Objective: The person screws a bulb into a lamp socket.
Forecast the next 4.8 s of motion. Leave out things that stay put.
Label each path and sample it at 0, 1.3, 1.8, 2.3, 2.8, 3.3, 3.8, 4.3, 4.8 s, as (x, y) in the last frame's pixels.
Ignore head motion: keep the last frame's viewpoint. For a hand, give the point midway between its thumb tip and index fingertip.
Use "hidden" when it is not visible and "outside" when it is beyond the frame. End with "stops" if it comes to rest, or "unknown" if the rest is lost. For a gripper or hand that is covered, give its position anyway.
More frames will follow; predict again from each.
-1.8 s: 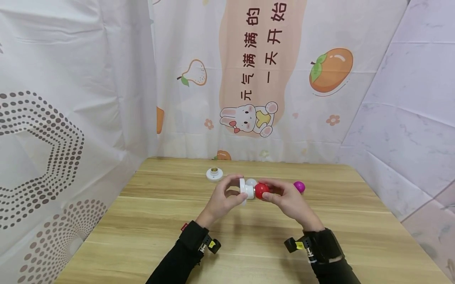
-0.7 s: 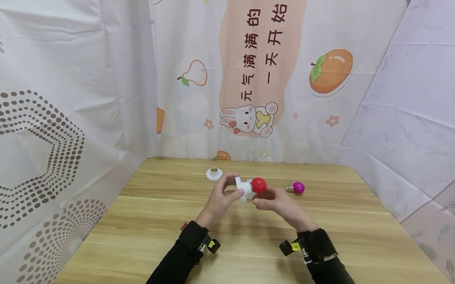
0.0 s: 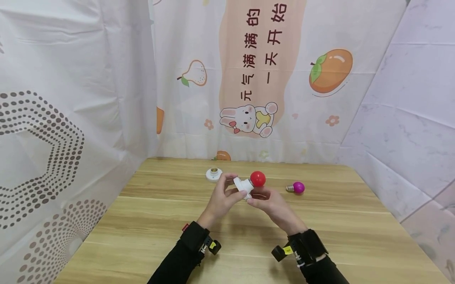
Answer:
red light bulb: (257, 179) (251, 187) (253, 189) (264, 190) (267, 195) (268, 198) stops
round white lamp socket: (244, 187) (250, 201) (252, 202) (262, 203) (265, 207) stops
left hand: (245, 185) (254, 203) (257, 205) (267, 207) (269, 212) (268, 214) (267, 215) (267, 215) (263, 210)
right hand: (250, 196) (256, 204) (258, 206) (269, 209) (272, 213) stops

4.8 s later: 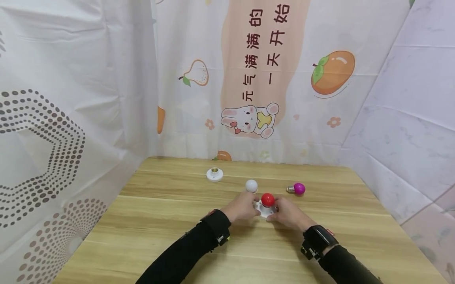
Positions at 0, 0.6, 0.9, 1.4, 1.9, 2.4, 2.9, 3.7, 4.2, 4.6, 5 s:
round white lamp socket: (215, 174) (215, 174) (215, 174) (215, 174) (222, 175) (220, 181) (221, 185) (228, 198) (238, 201) (243, 201) (245, 200)
left hand: (264, 211) (238, 176) (230, 168) (228, 168) (227, 176) (224, 182) (223, 189) (232, 203) (242, 206) (249, 206) (252, 205)
right hand: (271, 216) (273, 217) (273, 218) (274, 218) (273, 218) (274, 218) (273, 218) (274, 219) (273, 218) (275, 213) (279, 201)

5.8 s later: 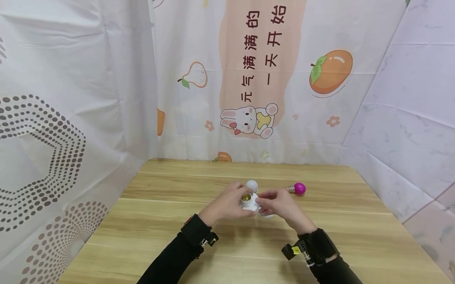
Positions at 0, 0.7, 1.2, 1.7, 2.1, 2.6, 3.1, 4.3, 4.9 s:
round white lamp socket: (249, 201) (250, 199) (250, 193) (247, 190) stops
left hand: (259, 205) (259, 203) (257, 196) (253, 190) (252, 189) (250, 185) stops
right hand: (261, 201) (261, 199) (263, 196) (259, 196) (265, 195) (289, 177) (300, 176) (304, 191) (295, 187)

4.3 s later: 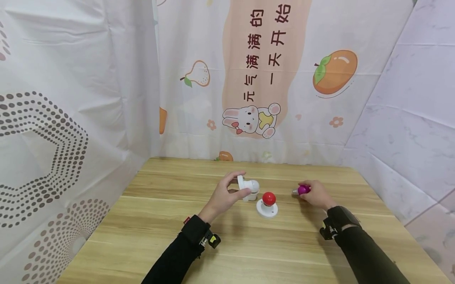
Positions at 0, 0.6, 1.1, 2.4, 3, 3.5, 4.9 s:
purple light bulb: (303, 190) (296, 187) (284, 179) (267, 184) stops
right hand: (305, 192) (297, 187) (286, 179) (268, 186) stops

